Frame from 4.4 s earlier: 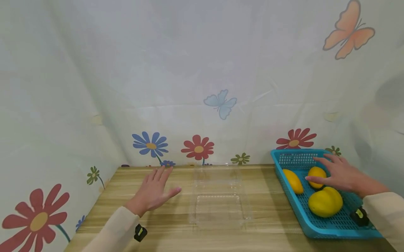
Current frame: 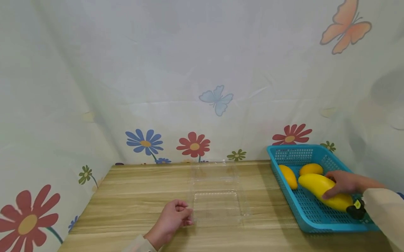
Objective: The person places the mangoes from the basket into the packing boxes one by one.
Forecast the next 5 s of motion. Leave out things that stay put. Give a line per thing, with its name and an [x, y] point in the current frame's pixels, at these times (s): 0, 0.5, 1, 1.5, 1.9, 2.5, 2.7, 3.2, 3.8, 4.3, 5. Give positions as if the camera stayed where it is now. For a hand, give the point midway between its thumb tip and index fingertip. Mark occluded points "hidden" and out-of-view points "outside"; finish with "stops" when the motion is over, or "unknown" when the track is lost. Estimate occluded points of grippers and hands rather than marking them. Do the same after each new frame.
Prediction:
large long yellow mango: [325, 192] [324, 188] [323, 180] [317, 174] [310, 170] [294, 166] [290, 167] [278, 166] [263, 169] [251, 171] [236, 174]
right hand: [316, 187] [315, 183] [312, 176] [306, 172] [300, 168] [284, 165] [279, 165] [267, 166] [254, 168] [244, 171] [230, 174]

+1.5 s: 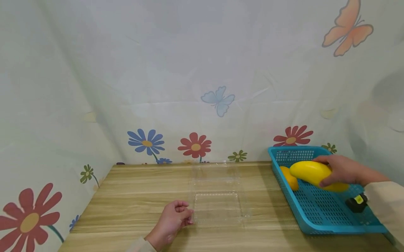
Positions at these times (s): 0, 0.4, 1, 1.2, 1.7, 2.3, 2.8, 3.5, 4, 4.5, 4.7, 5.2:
large long yellow mango: [318, 176] [311, 172] [296, 168] [291, 168] [279, 168] [264, 170] [252, 172] [237, 175] [229, 179] [224, 183] [222, 185] [218, 189]
right hand: [308, 173] [301, 169] [286, 166] [280, 166] [268, 167] [256, 169] [245, 171] [231, 175] [223, 179] [219, 183] [217, 184] [215, 188]

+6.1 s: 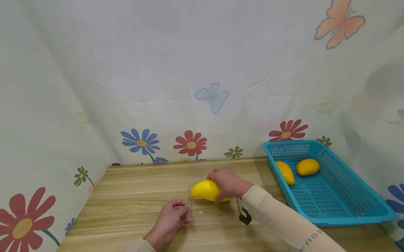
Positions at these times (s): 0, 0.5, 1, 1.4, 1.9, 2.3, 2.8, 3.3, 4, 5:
right hand: [207, 190] [206, 191] [206, 190] [206, 189] [206, 188] [208, 185] [215, 179] [224, 174] [238, 162] [263, 152]

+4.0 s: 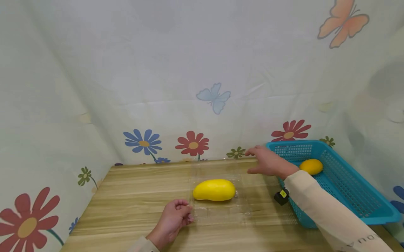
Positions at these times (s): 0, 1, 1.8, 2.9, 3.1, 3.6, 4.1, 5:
right hand: [241, 163] [266, 153] [276, 160] [278, 166] [278, 166] [278, 166] [278, 168] [283, 167]

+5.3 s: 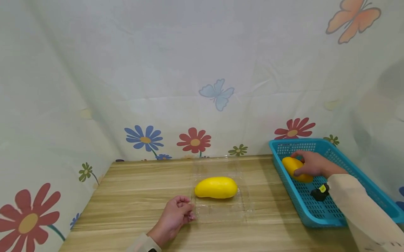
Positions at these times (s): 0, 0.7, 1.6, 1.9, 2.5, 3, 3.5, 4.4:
small orange-yellow mango: [297, 170] [297, 166] [270, 173] [260, 178] [244, 185] [233, 192] [226, 197] [215, 204]
right hand: [286, 165] [285, 163] [261, 172] [252, 177] [237, 184] [227, 190] [221, 195] [209, 201]

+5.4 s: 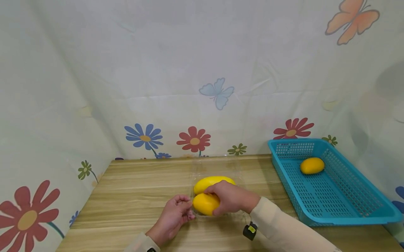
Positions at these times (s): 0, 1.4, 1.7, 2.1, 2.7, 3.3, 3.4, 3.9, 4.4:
right hand: [204, 202] [205, 203] [207, 201] [214, 195] [239, 176] [267, 156] [271, 154] [288, 151] [296, 161]

